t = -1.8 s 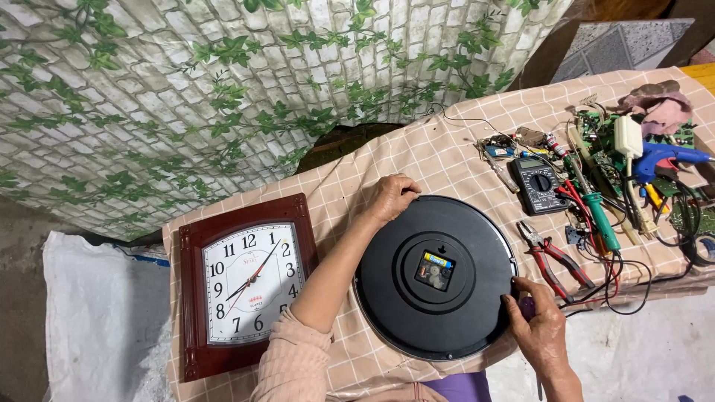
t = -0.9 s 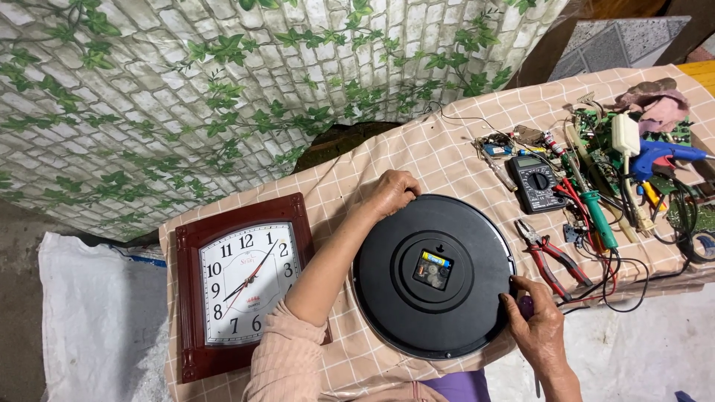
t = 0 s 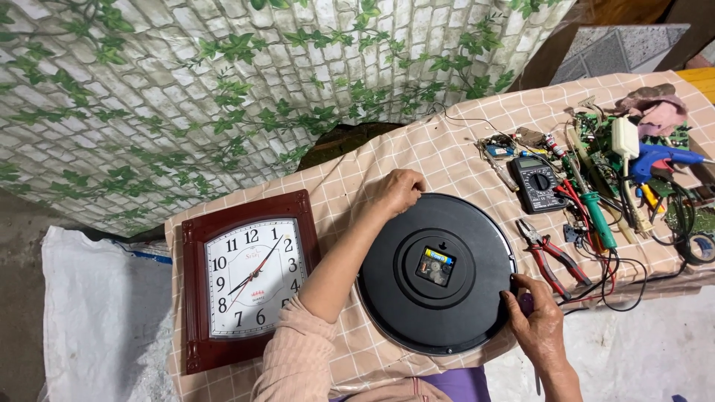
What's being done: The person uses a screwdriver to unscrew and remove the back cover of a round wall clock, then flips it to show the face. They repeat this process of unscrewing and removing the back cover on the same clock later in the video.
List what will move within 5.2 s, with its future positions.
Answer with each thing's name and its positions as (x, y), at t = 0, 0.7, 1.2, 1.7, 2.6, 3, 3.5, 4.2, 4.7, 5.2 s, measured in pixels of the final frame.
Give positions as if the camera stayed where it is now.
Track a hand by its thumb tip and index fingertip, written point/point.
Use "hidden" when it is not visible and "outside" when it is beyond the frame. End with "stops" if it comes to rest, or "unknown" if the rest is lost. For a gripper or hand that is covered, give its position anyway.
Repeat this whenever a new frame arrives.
purple-handled screwdriver: (526, 307) (544, 263) (420, 196) (417, 194) (419, 193) (422, 191) (419, 191) (420, 188) (426, 189) (428, 187)
left hand: (418, 191)/(424, 192) (395, 234)/(379, 216) (382, 267)/(358, 246) stops
right hand: (505, 295)/(513, 276) (521, 263)/(518, 242) (416, 186)/(411, 169) (410, 188)/(409, 173) (413, 185)/(413, 173) (416, 182)/(420, 172) (418, 185)/(417, 169) (427, 186)/(431, 172) (433, 189)/(435, 176) (426, 177)/(446, 170)

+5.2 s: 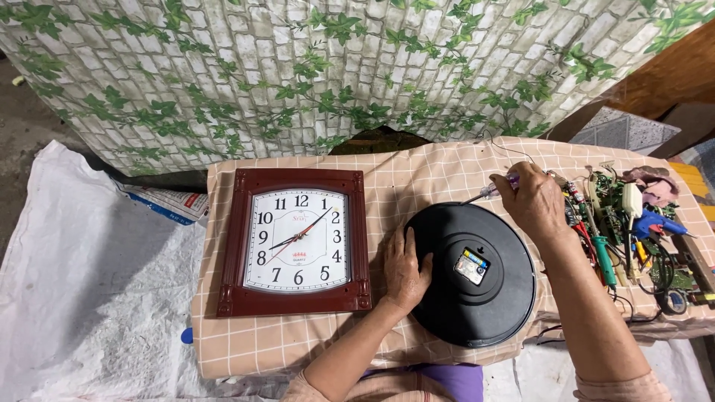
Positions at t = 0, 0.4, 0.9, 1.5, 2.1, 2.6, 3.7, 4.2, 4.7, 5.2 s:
left hand: (431, 255)/(411, 228) (431, 253)/(412, 228) (432, 254)/(412, 228) (431, 254)/(412, 228) (431, 253)/(411, 227) (467, 218)/(454, 185) (487, 194)/(487, 182) stops
right hand: (496, 180)/(513, 178) (500, 178)/(510, 176) (498, 182)/(509, 179) (498, 182)/(509, 179) (498, 182)/(510, 179) (491, 182)/(502, 179) (492, 177)/(499, 170) stops

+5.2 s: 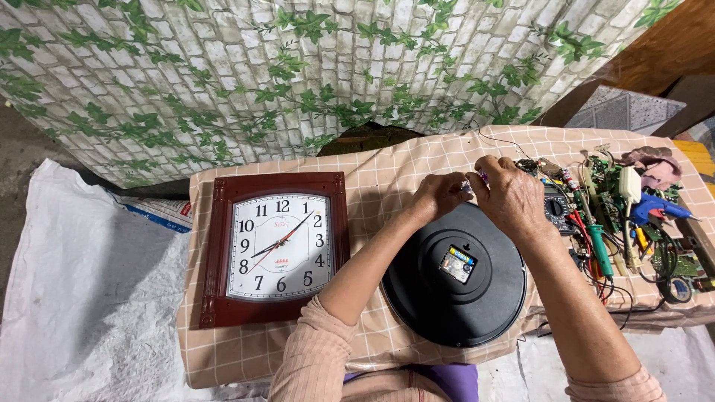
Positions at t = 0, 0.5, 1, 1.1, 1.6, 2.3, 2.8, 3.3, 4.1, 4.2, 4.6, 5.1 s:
left hand: (471, 195)/(470, 185) (471, 195)/(473, 179) (445, 202)/(448, 197) stops

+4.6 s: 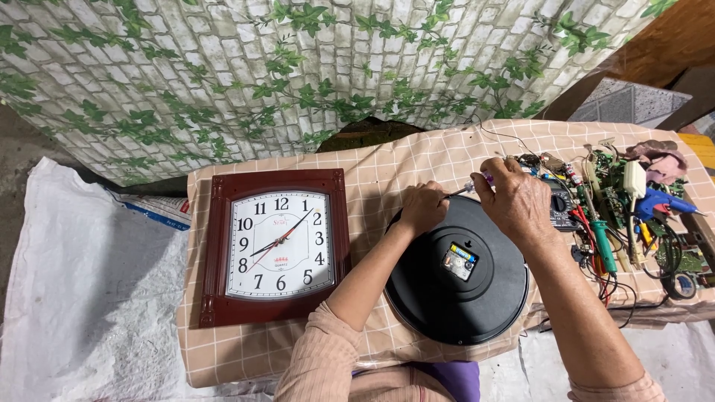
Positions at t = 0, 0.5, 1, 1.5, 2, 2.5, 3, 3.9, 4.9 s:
purple-handled screwdriver: (470, 185) (466, 184) (470, 177) stops
left hand: (447, 203)/(444, 200) (445, 201)/(446, 197) (480, 194)/(475, 180) (484, 186)/(484, 171) (481, 185)/(479, 173) (481, 186)/(480, 167) (482, 181)/(481, 166) stops

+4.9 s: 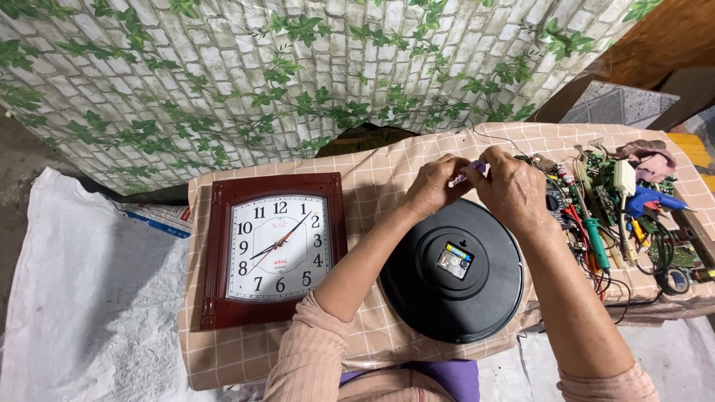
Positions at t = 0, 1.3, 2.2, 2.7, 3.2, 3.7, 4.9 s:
purple-handled screwdriver: (464, 175) (462, 176) (463, 175) (463, 179) (467, 185) (460, 187) (546, 331)
left hand: (474, 182)/(474, 166) (471, 187)/(471, 174) (471, 185)/(471, 173) (472, 186)/(473, 173) (443, 199)/(445, 181) (406, 242)/(397, 220) (434, 266)/(424, 235)
right hand: (468, 170)/(486, 163) (463, 175)/(477, 163) (465, 180)/(471, 164) (466, 184)/(480, 169) (470, 185)/(486, 175) (464, 187)/(477, 176) (549, 358)/(537, 336)

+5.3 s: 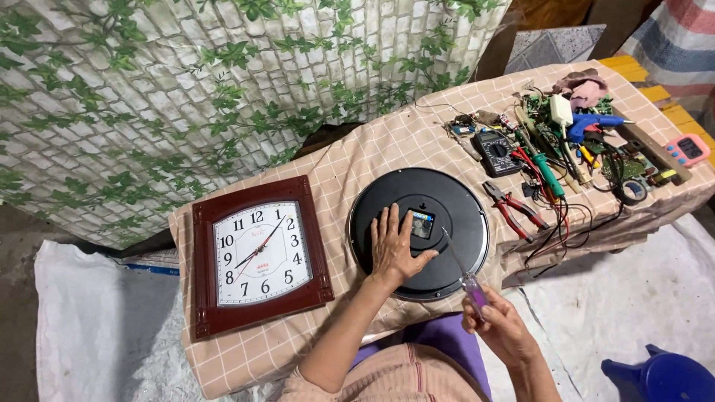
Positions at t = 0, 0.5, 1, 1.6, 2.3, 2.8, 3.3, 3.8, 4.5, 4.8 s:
round wall clock with black back and white face: (418, 232) (418, 232) (417, 233) (421, 229) (442, 231) (445, 232) (433, 219) (401, 161) (400, 190) (407, 207)
purple-handled screwdriver: (468, 280) (505, 291) (500, 278) (496, 267) (520, 274) (525, 273) (510, 255) (481, 263) (486, 254) (493, 255)
left hand: (435, 252)/(410, 211) (406, 229)/(383, 203) (358, 229)/(350, 214) (360, 230)/(351, 216) (376, 228)/(366, 217) (456, 318)/(451, 253) (398, 271)/(417, 234) (373, 199)/(365, 176) (359, 210)/(337, 218) (368, 221)/(346, 230)
right hand: (480, 310)/(467, 289) (479, 289)/(479, 282) (475, 276)/(477, 276) (469, 268)/(477, 265) (491, 275)/(506, 270) (496, 268)/(505, 264) (483, 253)/(481, 241) (457, 262)/(455, 252) (460, 251)/(464, 239) (465, 256)/(476, 241)

